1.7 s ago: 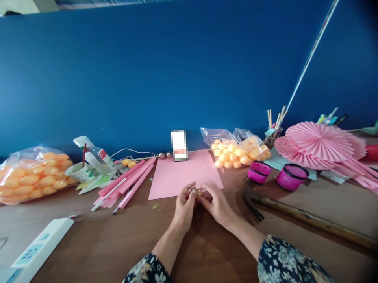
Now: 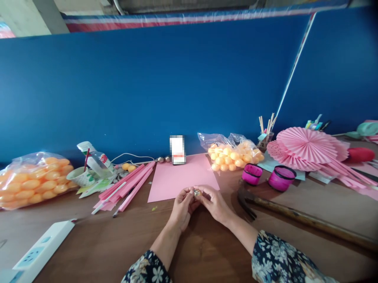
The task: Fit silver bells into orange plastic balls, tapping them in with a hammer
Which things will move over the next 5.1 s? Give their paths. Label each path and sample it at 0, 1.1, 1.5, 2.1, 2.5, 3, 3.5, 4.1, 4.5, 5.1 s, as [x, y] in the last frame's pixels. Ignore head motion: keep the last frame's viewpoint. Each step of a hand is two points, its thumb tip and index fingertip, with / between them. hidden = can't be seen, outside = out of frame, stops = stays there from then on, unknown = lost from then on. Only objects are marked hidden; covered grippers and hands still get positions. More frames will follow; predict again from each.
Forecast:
orange plastic ball studded with silver bells: [197, 193] [195, 193] [195, 195] [188, 197] [190, 199] [190, 200] [191, 201] [190, 194] stops
claw hammer with wooden handle: [292, 212] [292, 212] [292, 212] [289, 215] [262, 233] [236, 231] [233, 234] [234, 228] [231, 227] [231, 226]
left hand: [193, 191]/[195, 190] [194, 191]/[196, 190] [190, 189]/[196, 189] [179, 189]/[192, 190] [181, 188]/[195, 194] [180, 189]/[196, 198] [180, 188]/[194, 199] [180, 186]/[193, 191] [182, 188]/[193, 193] [185, 188]/[193, 191]
right hand: [199, 195]/[194, 186] [198, 196]/[194, 185] [216, 203]/[212, 187] [273, 210]/[268, 202] [256, 219]/[246, 215] [228, 222]/[223, 220] [225, 223]/[221, 223] [227, 219]/[220, 216] [224, 216]/[217, 214] [226, 218]/[219, 217]

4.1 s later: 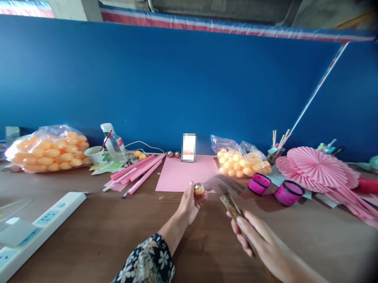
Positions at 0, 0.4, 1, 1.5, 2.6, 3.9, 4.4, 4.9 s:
orange plastic ball studded with silver bells: [199, 189] [200, 189] [202, 191] [202, 193] [190, 188] stops
claw hammer with wooden handle: [244, 226] [242, 224] [242, 224] [245, 227] [290, 231] [289, 219] stops
left hand: [192, 180]/[202, 187] [194, 182]/[203, 189] [196, 183]/[202, 187] [197, 184]/[205, 187] [184, 179]/[192, 182] [184, 180]/[193, 183] [187, 179]/[194, 182] [189, 179]/[195, 182]
right hand: [238, 217]/[229, 214] [236, 213]/[227, 212] [238, 215]/[228, 214] [241, 217]/[230, 217] [266, 215]/[262, 208] [202, 194]/[202, 196] [202, 193]/[201, 194] [203, 190]/[202, 191]

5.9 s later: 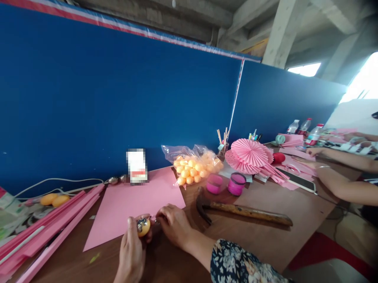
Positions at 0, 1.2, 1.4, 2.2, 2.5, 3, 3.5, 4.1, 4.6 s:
orange plastic ball studded with silver bells: [143, 227] [144, 227] [144, 226] [149, 218] stops
left hand: [135, 217]/[149, 214] [136, 218]/[149, 214] [135, 217]/[148, 212] [143, 216]/[146, 208] stops

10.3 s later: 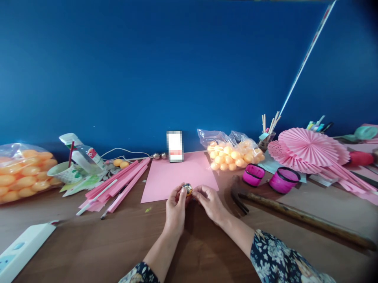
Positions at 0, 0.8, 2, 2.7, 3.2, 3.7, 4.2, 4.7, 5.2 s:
orange plastic ball studded with silver bells: [188, 190] [188, 190] [187, 189] [188, 190] [188, 191] [189, 191] [190, 192] [187, 192] [180, 194]
left hand: [185, 188]/[184, 183] [186, 188]/[185, 183] [186, 189]/[184, 181] [187, 191]/[185, 182] [185, 190]/[187, 183] [185, 190]/[187, 183] [188, 189]/[192, 186] [183, 187]/[188, 185] [176, 185]/[190, 194]
right hand: [194, 191]/[193, 195] [195, 191]/[193, 196] [194, 191]/[193, 197] [194, 191]/[194, 197] [195, 191]/[195, 194] [196, 194]/[190, 191] [195, 195]/[191, 187] [199, 188]/[196, 185] [201, 186]/[198, 185]

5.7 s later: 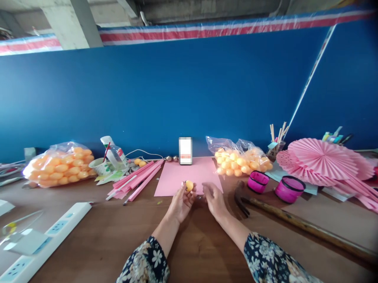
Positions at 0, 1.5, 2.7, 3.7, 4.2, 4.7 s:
right hand: [205, 185]/[202, 184] [203, 196]/[199, 196] [203, 196]/[200, 197] [204, 190]/[200, 190] [203, 194]/[200, 196] [202, 197]/[199, 198]

